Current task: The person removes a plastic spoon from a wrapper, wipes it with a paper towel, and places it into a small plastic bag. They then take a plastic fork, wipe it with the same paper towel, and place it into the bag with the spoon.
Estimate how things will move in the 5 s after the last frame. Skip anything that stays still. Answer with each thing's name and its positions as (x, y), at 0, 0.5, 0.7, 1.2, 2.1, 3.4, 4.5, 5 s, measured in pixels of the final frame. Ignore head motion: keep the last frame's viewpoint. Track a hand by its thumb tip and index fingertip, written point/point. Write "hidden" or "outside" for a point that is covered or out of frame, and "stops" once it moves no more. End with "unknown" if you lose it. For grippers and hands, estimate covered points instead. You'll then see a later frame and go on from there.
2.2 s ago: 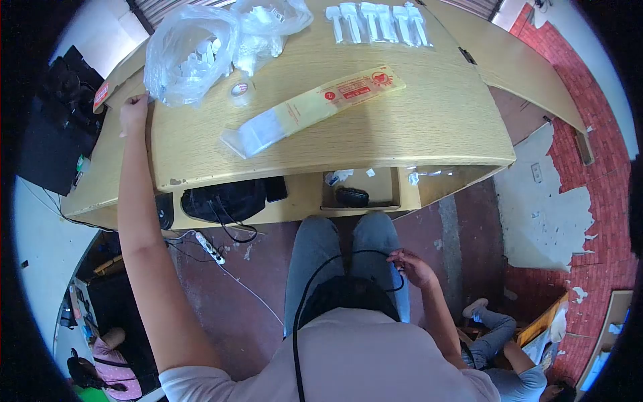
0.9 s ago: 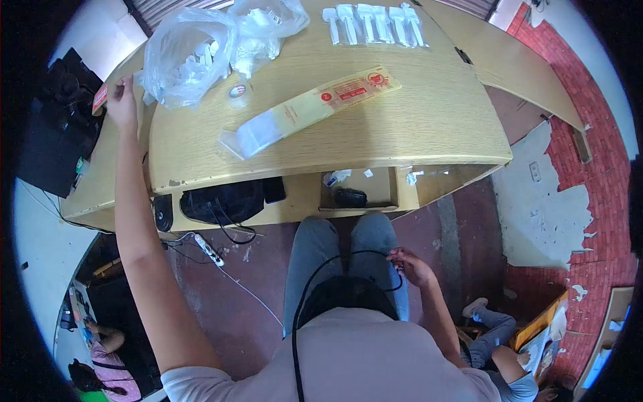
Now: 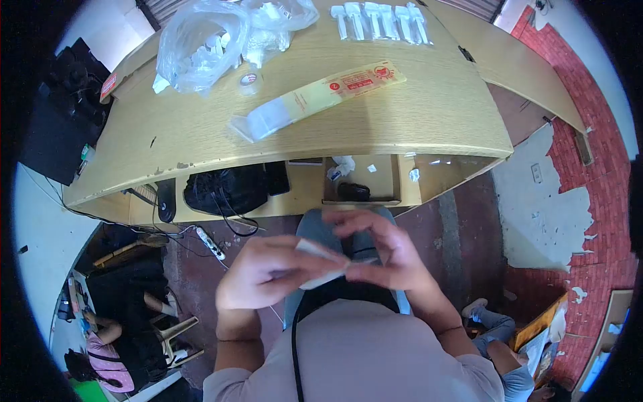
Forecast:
white paper napkin: (323, 263) (345, 229) (347, 226) (298, 220) (326, 244) (316, 243) (348, 227) (345, 236)
white plastic spoon: hidden hidden hidden hidden hidden (212, 38) (367, 248) (357, 251)
left hand: (315, 282)/(338, 276) (324, 249)/(334, 226) (331, 243)/(339, 221) (299, 236)/(303, 216) (320, 254)/(331, 239) (312, 252)/(320, 239) (332, 246)/(335, 221) (320, 249)/(339, 226)
right hand: (346, 281)/(347, 220) (374, 226)/(375, 216) (369, 230)/(374, 206) (279, 65)/(276, 56) (219, 49)/(218, 50) (210, 30)/(208, 5) (388, 260)/(388, 257) (369, 274)/(363, 275)

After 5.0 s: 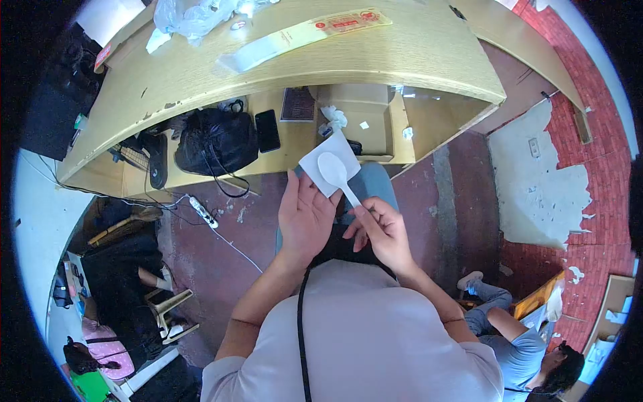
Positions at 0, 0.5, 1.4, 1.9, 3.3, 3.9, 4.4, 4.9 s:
white plastic spoon: (345, 186) (343, 184) (333, 196) (333, 194) (340, 197) (344, 199) (341, 200) (339, 204)
left hand: (304, 176)/(324, 153) (310, 176)/(319, 157) (312, 168)/(312, 157) (319, 166)/(314, 163) (313, 179)/(306, 174) (312, 166)/(318, 162) (320, 169)/(324, 168) (318, 169)/(320, 168)
right hand: (359, 211)/(352, 213) (359, 207)/(352, 209) (343, 215)/(345, 215) (328, 193)/(329, 181) (340, 184)/(335, 167) (342, 183)/(338, 169) (339, 186)/(336, 174) (335, 185)/(328, 182)

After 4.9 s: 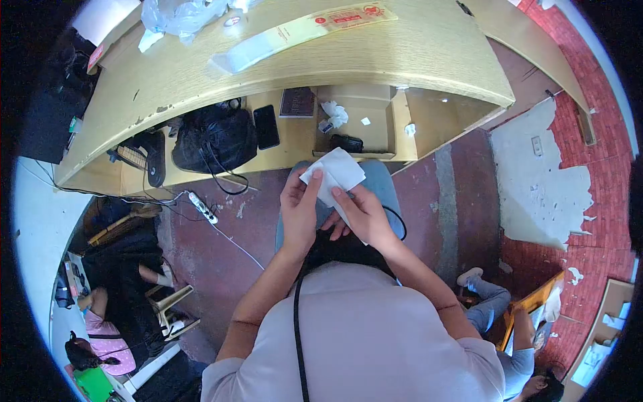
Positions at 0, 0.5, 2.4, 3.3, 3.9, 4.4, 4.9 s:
white paper napkin: (334, 174) (339, 175) hidden (318, 165) stops
white plastic spoon: (340, 210) (341, 211) hidden (317, 197) stops

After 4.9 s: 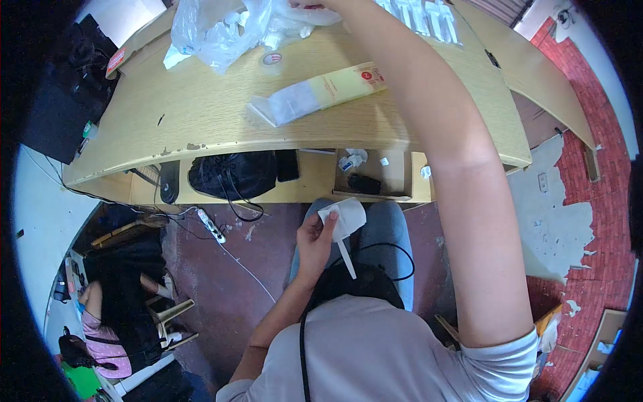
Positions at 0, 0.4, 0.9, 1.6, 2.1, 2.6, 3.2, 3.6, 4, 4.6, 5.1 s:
white paper napkin: (345, 217) (345, 218) (343, 218) (354, 217) (353, 214) (358, 215) (362, 219) (365, 218) (366, 217) (369, 215) (374, 215)
white plastic spoon: (342, 245) (341, 246) (341, 246) (349, 248) (353, 245) (357, 249) (362, 248) (364, 247) (366, 247) (369, 240) (374, 243)
white plastic fork: hidden hidden hidden (416, 258) (380, 254) (362, 247) (361, 246) (363, 244) (364, 244) (367, 238) (373, 241)
left hand: (333, 215)/(336, 215) (333, 215)/(336, 215) (333, 215)/(336, 215) (343, 212)/(345, 212) (342, 209)/(345, 208) (346, 215)/(347, 213) (349, 218)/(349, 214) (350, 216)/(352, 214) (351, 214)/(352, 212) (349, 220)/(356, 213) (354, 225)/(365, 209)
right hand: (293, 3)/(298, 0) (298, 7)/(302, 3) outside (436, 231)/(429, 216) (387, 266)/(377, 265) (369, 255)/(367, 251) (367, 249)/(366, 248) (368, 246)/(368, 245) (368, 243)/(367, 243) (372, 241)/(374, 241) (381, 241)/(379, 241)

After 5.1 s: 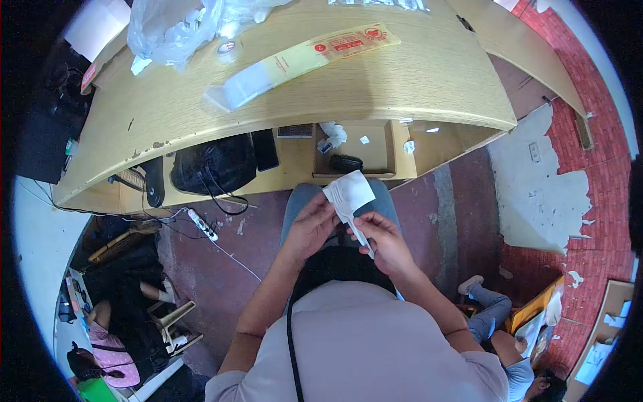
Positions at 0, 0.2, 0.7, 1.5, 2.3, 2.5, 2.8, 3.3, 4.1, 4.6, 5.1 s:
white paper napkin: (350, 193) (350, 195) (343, 200) (343, 189) (343, 191) (342, 194) (345, 197) (346, 205) (350, 201) (357, 208) (350, 215)
white plastic spoon: (352, 223) (353, 225) (351, 228) (351, 214) (352, 216) (353, 220) (354, 222) (355, 228) (361, 208) (363, 226) (356, 235)
white plastic fork: (351, 221) (352, 223) (350, 226) (351, 214) (352, 216) (353, 220) (354, 222) (355, 228) (361, 208) (363, 226) (356, 235)
left hand: (328, 205)/(340, 188) (329, 203)/(339, 187) (333, 201)/(343, 178) (336, 190)/(339, 169) (331, 186)/(346, 173) (329, 194)/(347, 175) (330, 202)/(348, 177) (338, 203)/(346, 183) (351, 204)/(347, 188) (347, 206)/(347, 182) (332, 196)/(341, 189)
right hand: (359, 219)/(358, 221) (361, 219)/(357, 222) (359, 225)/(346, 223) (355, 222)/(352, 217) (357, 223)/(347, 220) (359, 225)/(347, 225) (365, 226)/(350, 229) (367, 233)/(353, 237) (357, 216)/(360, 199) (361, 218)/(356, 211) (358, 223)/(348, 217)

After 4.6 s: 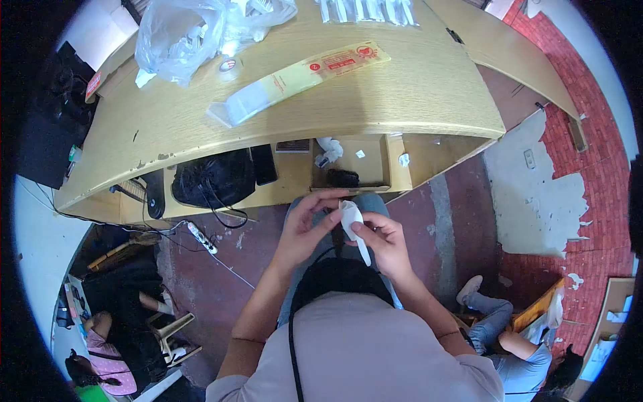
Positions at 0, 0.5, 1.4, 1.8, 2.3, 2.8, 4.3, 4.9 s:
white paper napkin: (351, 218) (345, 225) (349, 222) (349, 223) (349, 221) (348, 220) (345, 207) (343, 207)
left hand: (341, 216)/(341, 194) (327, 207)/(336, 201) (341, 224)/(340, 214) (340, 216)/(344, 209) (337, 211)/(347, 205) (336, 209)/(341, 201) (341, 207)/(332, 184) (341, 208)/(333, 189)

